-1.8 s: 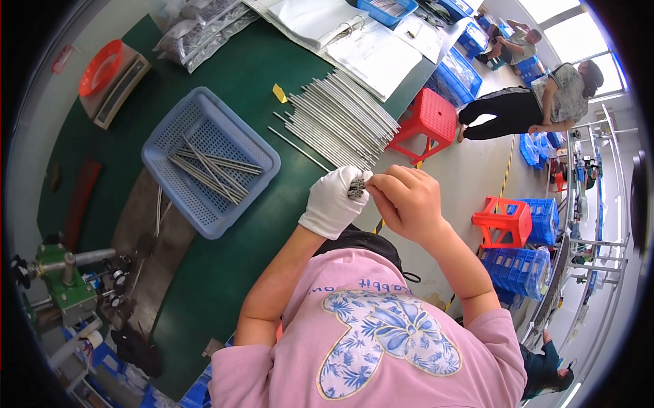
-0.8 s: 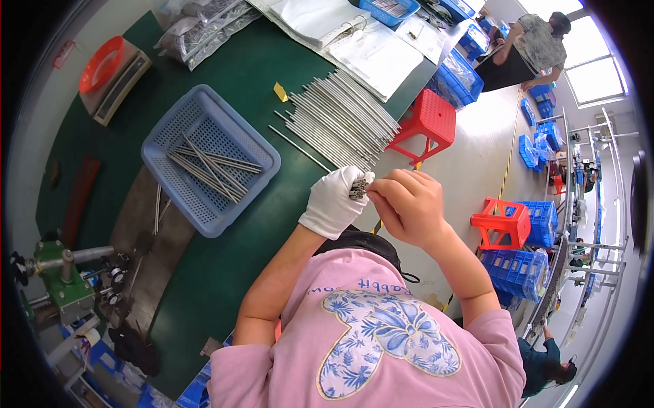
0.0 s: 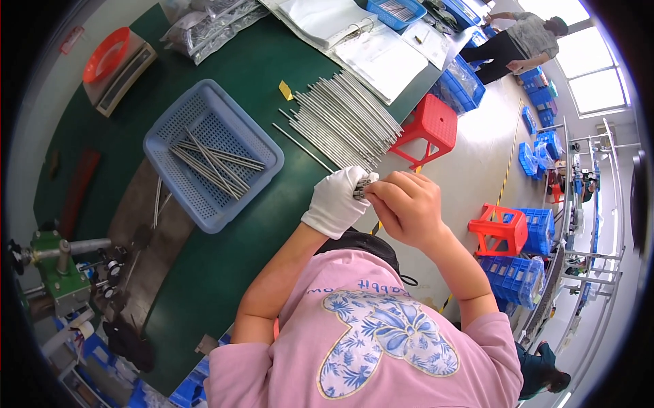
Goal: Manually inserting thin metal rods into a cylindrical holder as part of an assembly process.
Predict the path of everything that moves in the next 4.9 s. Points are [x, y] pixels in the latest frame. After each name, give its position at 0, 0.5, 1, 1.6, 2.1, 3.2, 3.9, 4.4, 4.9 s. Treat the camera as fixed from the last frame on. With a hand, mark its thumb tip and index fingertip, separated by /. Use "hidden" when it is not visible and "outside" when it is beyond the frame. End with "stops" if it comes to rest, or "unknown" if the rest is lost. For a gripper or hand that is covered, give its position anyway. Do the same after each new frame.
bundle of thin metal rods: [362, 189] [364, 187] [365, 188] [365, 187] [363, 187] [320, 201] [308, 194] [334, 194] [341, 194]
small thin metal pin: [368, 189] [368, 189] [368, 194] [374, 189] hidden [333, 179] hidden hidden [342, 187]
left hand: [373, 187]/[360, 182] [373, 186]/[362, 181] [374, 187]/[365, 181] [375, 186]/[365, 180] [374, 187]/[364, 180] [297, 179]/[296, 180] [330, 186]/[323, 193] [348, 190]/[343, 193] [356, 188]/[348, 186]
right hand: [371, 196]/[375, 192] [375, 192]/[378, 190] [375, 200]/[379, 197] [384, 192]/[386, 191] [376, 194]/[377, 193] [329, 200]/[338, 202] [339, 203]/[330, 168] [354, 182]/[340, 190] [351, 188]/[339, 182]

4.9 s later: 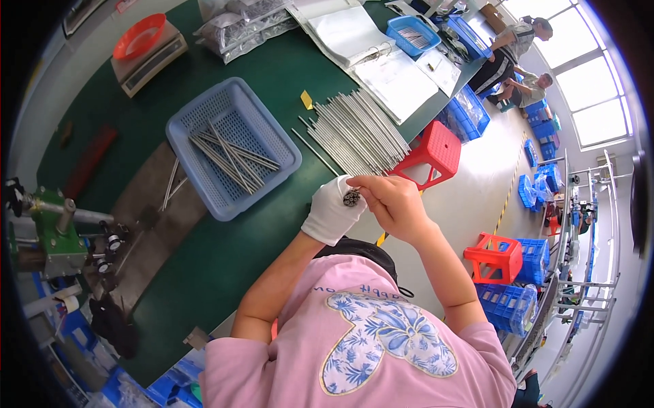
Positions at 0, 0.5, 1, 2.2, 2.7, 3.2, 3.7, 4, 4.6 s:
right hand: [363, 189]/[353, 182] [371, 185]/[372, 182] [363, 190]/[364, 186] [368, 193]/[368, 189] [369, 192]/[369, 189] [366, 196]/[365, 191] [363, 199]/[362, 194] [365, 198]/[365, 193] [367, 199]/[368, 196]

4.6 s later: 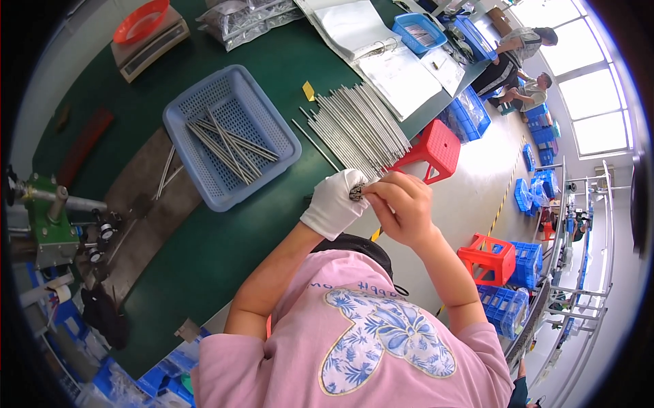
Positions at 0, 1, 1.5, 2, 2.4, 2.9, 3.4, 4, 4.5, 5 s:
bundle of thin metal rods: [357, 193] [356, 192] [357, 191] [357, 192] [356, 189] [330, 187] [254, 150] hidden hidden hidden
small thin metal pin: hidden [363, 192] [366, 193] [396, 202] [418, 209] [440, 217] [431, 245] [422, 241] [415, 238] [414, 238]
bundle of thin metal rods: hidden hidden hidden hidden hidden hidden hidden [326, 156] [308, 154] [299, 156]
left hand: [367, 196]/[358, 190] [368, 195]/[359, 188] [370, 193]/[358, 188] [369, 195]/[359, 189] [365, 196]/[357, 188] [362, 176]/[333, 181] [265, 152]/[254, 150] [324, 161]/[347, 153] [314, 165]/[320, 166] [325, 146]/[315, 150]
right hand: [369, 194]/[370, 191] [371, 195]/[371, 191] [372, 195]/[374, 193] [370, 197]/[371, 194] [364, 198]/[364, 194] [451, 219]/[451, 217] [435, 248]/[435, 247] [425, 243]/[425, 243] [418, 240]/[419, 241] [418, 239]/[419, 239]

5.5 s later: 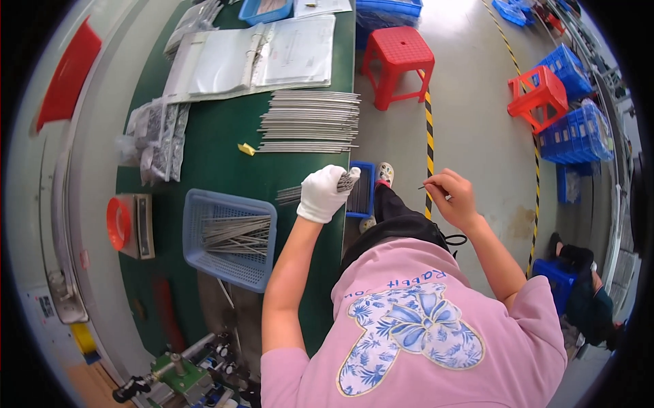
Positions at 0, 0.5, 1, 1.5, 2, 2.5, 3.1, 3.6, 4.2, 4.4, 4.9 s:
small thin metal pin: [422, 187] [435, 179] [424, 182] [409, 184] [330, 232] [299, 237] [301, 231] [303, 226] [305, 228] stops
bundle of thin metal rods: [319, 189] [314, 169] [289, 124] [273, 241] [313, 236] [321, 226] [325, 220] stops
left hand: [353, 173]/[339, 178] [340, 172]/[333, 166] [300, 118]/[291, 118] [266, 221]/[261, 228] [312, 216]/[311, 228] [329, 209]/[319, 217] [331, 206]/[318, 210] [330, 202]/[319, 209] [336, 206]/[320, 210] [334, 204]/[321, 211] [330, 203]/[318, 215]
right hand: [428, 185]/[428, 185] [440, 178]/[441, 178] [429, 182]/[430, 182] [415, 182]/[416, 181] [344, 226]/[338, 225] [307, 232]/[301, 231] [304, 228]/[304, 224] [310, 217]/[303, 218] [313, 223]/[307, 223] stops

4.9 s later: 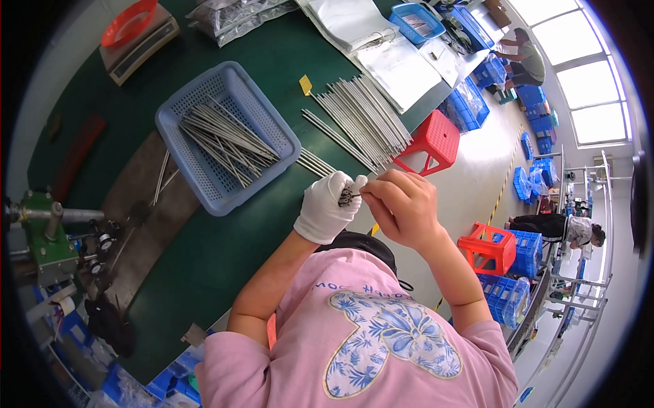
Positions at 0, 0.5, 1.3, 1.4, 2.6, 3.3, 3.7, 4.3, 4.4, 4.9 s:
small thin metal pin: [356, 195] [355, 196] [355, 195] [357, 191] [363, 203] [353, 213] [354, 201] [357, 187] [356, 188] hidden
bundle of thin metal rods: [345, 197] [347, 197] [346, 198] [344, 200] [338, 216] [330, 225] [337, 214] [338, 195] [340, 194] [344, 193]
left hand: [360, 190]/[345, 191] [361, 191]/[347, 190] [362, 198]/[349, 189] [361, 197]/[350, 188] [353, 207]/[351, 202] [346, 214]/[347, 209] [352, 204]/[351, 198] [360, 183]/[343, 191] [358, 182]/[342, 191] [359, 191]/[345, 188]
right hand: [366, 195]/[369, 191] [364, 196]/[366, 192] [366, 196]/[368, 192] [369, 192]/[370, 188] [374, 204]/[378, 200] [361, 219]/[364, 214] [364, 207]/[365, 202] [366, 188]/[369, 188] [365, 186]/[368, 185] [357, 190]/[363, 189]

